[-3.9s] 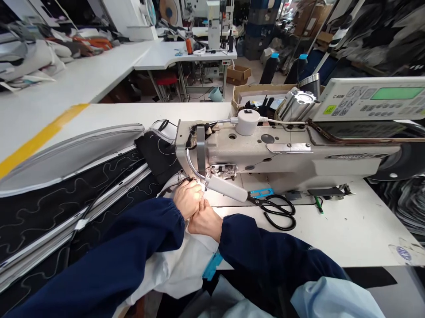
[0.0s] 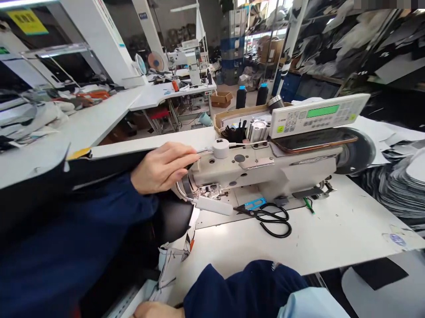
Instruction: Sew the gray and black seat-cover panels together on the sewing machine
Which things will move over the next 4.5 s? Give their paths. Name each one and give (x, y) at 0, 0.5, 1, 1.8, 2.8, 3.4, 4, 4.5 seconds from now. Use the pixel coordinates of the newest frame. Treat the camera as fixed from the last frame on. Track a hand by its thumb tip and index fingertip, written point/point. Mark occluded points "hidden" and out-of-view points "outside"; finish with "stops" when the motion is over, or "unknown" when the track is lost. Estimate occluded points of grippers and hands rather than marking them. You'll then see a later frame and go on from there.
black quilted seat cover with gray backing: (100, 208) (103, 204) (110, 219) (110, 231) (109, 230) (118, 227) (110, 232) (114, 225)
left hand: (182, 166)/(197, 155) (160, 224)/(172, 215) (189, 219)/(180, 224) (192, 215)/(193, 213) (192, 211)/(190, 216) (197, 220)/(197, 219) (193, 221)/(200, 216) (192, 215)/(199, 216)

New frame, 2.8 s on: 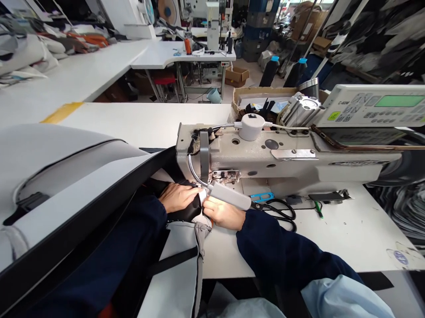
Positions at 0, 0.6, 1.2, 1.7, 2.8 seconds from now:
black quilted seat cover with gray backing: (100, 199) (109, 197) (100, 201) (105, 195) (110, 186)
left hand: (193, 192)/(190, 197) (198, 202)/(196, 201) (193, 203)/(201, 199) (193, 197)/(199, 198) unknown
right hand: (207, 210)/(208, 216) (212, 230)/(209, 226) (206, 222)/(203, 217) (209, 230)/(194, 214) (189, 234)/(191, 205)

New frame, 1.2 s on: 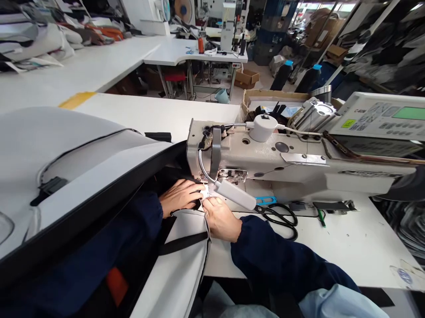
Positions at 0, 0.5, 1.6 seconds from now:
black quilted seat cover with gray backing: (106, 190) (111, 184) (117, 176)
right hand: (206, 220)/(204, 216) (209, 229)/(196, 211) (189, 230)/(193, 202)

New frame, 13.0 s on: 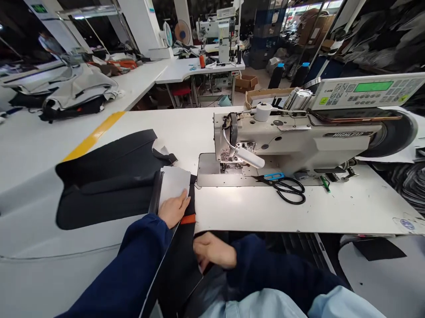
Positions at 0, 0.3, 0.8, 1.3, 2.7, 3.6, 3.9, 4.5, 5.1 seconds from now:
large gray and black seat cover with orange tab: (100, 225) (98, 225) (101, 219) (114, 220) (143, 198) (157, 183) (155, 184) (165, 192) (165, 192)
long gray panel with black edge strip: (166, 225) (166, 247) (167, 247) (183, 247) (207, 230) (212, 216) (211, 216) (214, 225) (217, 227)
short black strap: hidden hidden hidden hidden hidden hidden hidden (232, 200) (245, 193)
left hand: (188, 200)/(186, 191) (180, 187)/(186, 185) (183, 174)/(184, 174) (200, 180)/(198, 183) (225, 172)/(221, 169) (225, 181)/(224, 174) (226, 182)/(226, 179) (236, 180)/(235, 179) (236, 194)/(229, 204)

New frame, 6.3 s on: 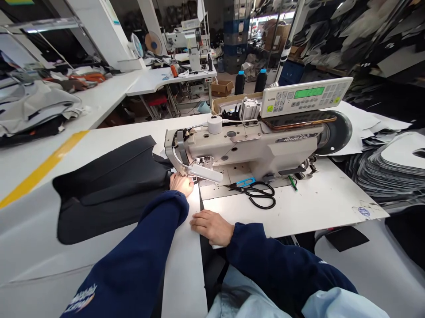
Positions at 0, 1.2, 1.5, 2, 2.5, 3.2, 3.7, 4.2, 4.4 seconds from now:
large gray and black seat cover with orange tab: (100, 234) (105, 232) (105, 230) (110, 221) (108, 215) (108, 198) (104, 195) (111, 192) (112, 190)
long gray panel with black edge strip: (185, 247) (184, 253) (183, 254) (180, 234) (180, 223) (181, 198) (182, 187) (181, 193) (182, 196)
left hand: (191, 182)/(192, 185) (194, 211)/(193, 193) (194, 215)/(195, 197) (189, 234)/(193, 214) (190, 226)/(195, 210) (189, 207)/(193, 201) (193, 194)/(195, 191) (185, 218)/(194, 211) (188, 224)/(198, 216)
right hand: (203, 236)/(189, 229) (213, 268)/(198, 267) (198, 266)/(195, 264) (194, 270)/(190, 262) (189, 255)/(186, 252) (187, 233)/(189, 232) (194, 219)/(194, 222) (188, 220)/(186, 217) (192, 243)/(191, 227)

